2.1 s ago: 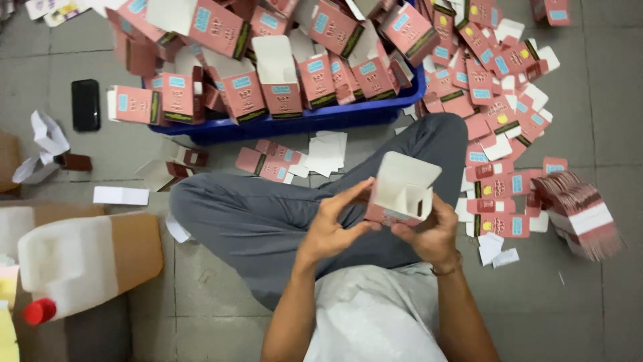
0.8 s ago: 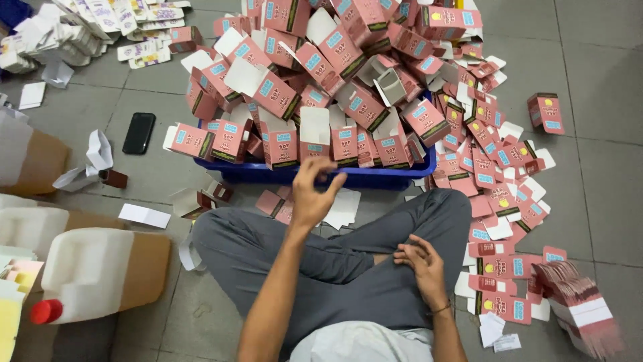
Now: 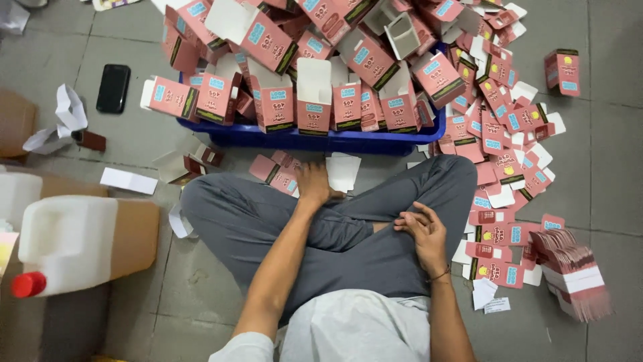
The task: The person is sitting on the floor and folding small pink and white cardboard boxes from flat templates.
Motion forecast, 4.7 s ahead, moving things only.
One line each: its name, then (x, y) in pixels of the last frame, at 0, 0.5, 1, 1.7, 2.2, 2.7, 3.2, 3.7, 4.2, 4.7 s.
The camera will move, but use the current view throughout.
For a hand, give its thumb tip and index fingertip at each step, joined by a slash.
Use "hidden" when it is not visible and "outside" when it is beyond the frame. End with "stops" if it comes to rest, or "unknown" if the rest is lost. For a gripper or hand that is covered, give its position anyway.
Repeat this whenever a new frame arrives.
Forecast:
pink and white cardboard box: (279, 172) (279, 174) (274, 178) (332, 178) (388, 216) (393, 219) (398, 222) (384, 230) (402, 218) (408, 219)
left hand: (340, 192)/(323, 165) (299, 178)/(305, 165) (283, 176)/(295, 161) (330, 178)/(322, 169) (374, 230)/(367, 203) (381, 241)/(368, 199) (364, 238)/(358, 190) (348, 233)/(336, 187) (334, 226)/(333, 179) (380, 248)/(365, 191)
right hand: (409, 217)/(414, 204) (404, 219)/(413, 204) (404, 220)/(412, 203) (408, 216)/(407, 205) (382, 229)/(384, 203) (364, 240)/(375, 213) (362, 241)/(374, 188) (370, 236)/(406, 188) (388, 216)/(426, 187) (403, 198)/(405, 202)

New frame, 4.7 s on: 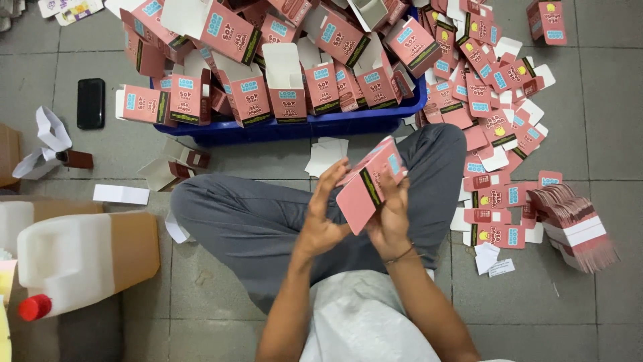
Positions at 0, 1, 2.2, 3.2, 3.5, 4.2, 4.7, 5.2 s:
pink and white cardboard box: (372, 184) (338, 171) (358, 229) (353, 236) (353, 230) (345, 231) (349, 235) (358, 239)
left hand: (370, 221)/(346, 166) (368, 191)/(306, 157) (339, 224)/(342, 206) (345, 209)/(346, 200) (338, 201)/(344, 195) (350, 203)/(343, 198) (354, 213)/(354, 205) (355, 213)/(354, 209)
right hand: (390, 169)/(393, 173) (348, 203)/(357, 179) (361, 247)/(374, 205) (354, 246)/(373, 215) (354, 245)/(371, 197) (345, 243)/(358, 197) (351, 238)/(368, 202) (360, 228)/(370, 210)

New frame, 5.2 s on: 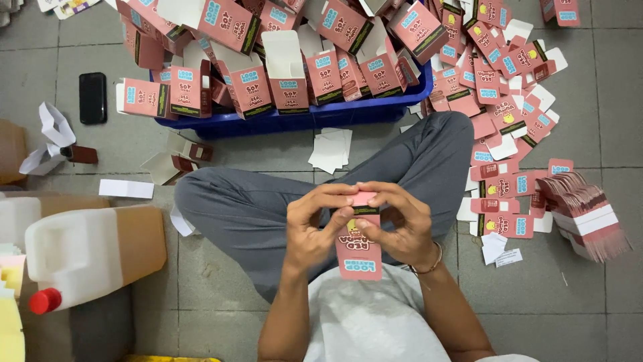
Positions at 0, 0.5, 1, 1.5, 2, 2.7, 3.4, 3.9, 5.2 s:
pink and white cardboard box: (359, 233) (365, 230) (380, 181) (431, 184) (433, 177) (433, 183) stops
white cardboard insert: (330, 150) (330, 150) (330, 150) (330, 150) (332, 147) (350, 191) (349, 198) (357, 201) (363, 190)
left hand: (354, 207)/(354, 202) (342, 234)/(341, 164) (374, 206)/(363, 172) (346, 167)/(327, 145) (335, 170)/(316, 146) (341, 193)/(337, 175) (338, 191)/(338, 186) (350, 218)/(341, 173) (360, 202)/(336, 183)
right hand: (360, 222)/(371, 204) (369, 199)/(382, 159) (433, 185)/(406, 155) (444, 180)/(449, 180) (407, 182)/(422, 173) (347, 191)/(350, 175) (358, 186)/(357, 184) (362, 183)/(363, 175) (372, 195)/(379, 200)

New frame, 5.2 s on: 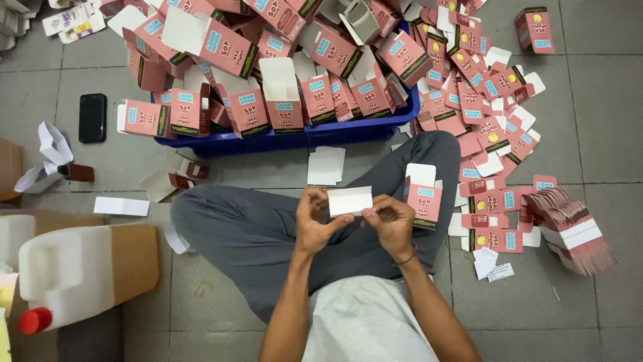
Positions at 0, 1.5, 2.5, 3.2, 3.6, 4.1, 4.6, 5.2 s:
pink and white cardboard box: (423, 198) (387, 206) (374, 218) (383, 233) (388, 237) (387, 236) (388, 233) (384, 231)
white cardboard insert: (350, 201) (334, 193) (375, 220) (387, 244) (388, 247) (386, 246) hidden hidden
left hand: (351, 217)/(329, 199) (331, 206)/(321, 172) (393, 248)/(385, 215) (393, 252)/(387, 232) (402, 265)/(390, 235) (392, 268)/(388, 241) (383, 261)/(387, 237) (382, 253)/(386, 227)
right hand: (363, 210)/(370, 215) (384, 233)/(399, 207) (361, 255)/(390, 214) (364, 256)/(394, 222) (377, 240)/(396, 225) (374, 251)/(395, 223) (380, 234)/(399, 217) (374, 238)/(397, 216)

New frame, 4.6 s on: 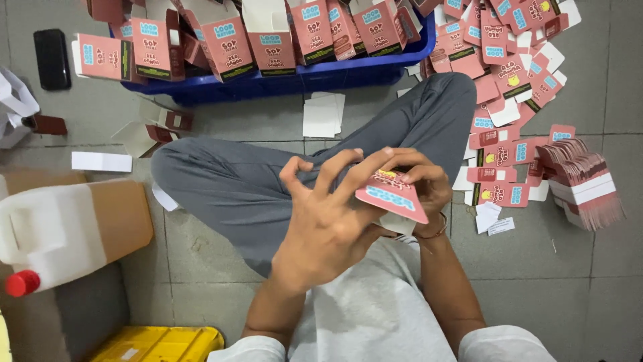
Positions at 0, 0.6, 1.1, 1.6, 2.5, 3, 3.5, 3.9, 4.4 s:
pink and white cardboard box: (392, 199) (387, 197) (377, 195) (380, 204) (380, 164) (365, 161) (245, 20) outside hidden
white cardboard insert: hidden hidden hidden hidden (379, 166) (365, 159) hidden hidden hidden
left hand: (385, 233)/(393, 207) (384, 223)/(391, 194) (379, 228)/(378, 215) (380, 228)/(341, 193) (375, 214)/(344, 131) (353, 191)/(338, 163) (251, 52)/(210, 28) outside outside
right hand: (383, 199)/(406, 180) (375, 203)/(404, 180) (377, 198)/(404, 177) (374, 203)/(403, 180) (364, 204)/(392, 154) (405, 239)/(410, 137) (418, 138)/(424, 124) (419, 140)/(422, 127) (415, 141)/(417, 128)

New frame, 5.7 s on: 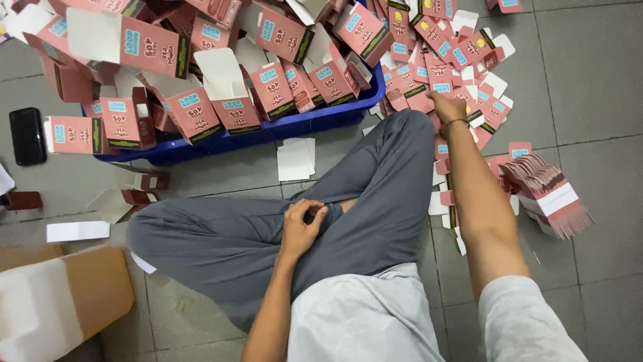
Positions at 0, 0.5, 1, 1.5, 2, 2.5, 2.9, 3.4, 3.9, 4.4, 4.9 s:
small bunch of flat pink box templates: (444, 191) (466, 189) (471, 205) (432, 181) (253, 178) (244, 186) (261, 187) (263, 184) (261, 183) (256, 187) (271, 209)
loose bunch of flat pink box templates: (476, 109) (476, 109) (476, 109) (476, 109) (476, 109) (466, 113) (463, 122) (449, 120) (461, 119) (496, 110) (317, 184)
left hand: (326, 208)/(323, 208) (331, 210)/(328, 209) (333, 211)/(329, 208) (357, 227)/(349, 190) (244, 177)/(246, 177) (241, 192)/(233, 189) (259, 193)/(250, 190) (261, 191)/(253, 189) (259, 192)/(251, 191) (253, 198)/(250, 194) (301, 199)/(272, 178)
right hand: (420, 96)/(445, 101) (450, 176)/(467, 160) (457, 204)/(466, 190) (442, 186)/(445, 168) (441, 120)/(437, 120) (485, 103)/(498, 121) (453, 112)/(467, 118) (436, 113)/(466, 112) (452, 110)/(469, 114) (507, 107)/(524, 95) (320, 183)/(318, 167)

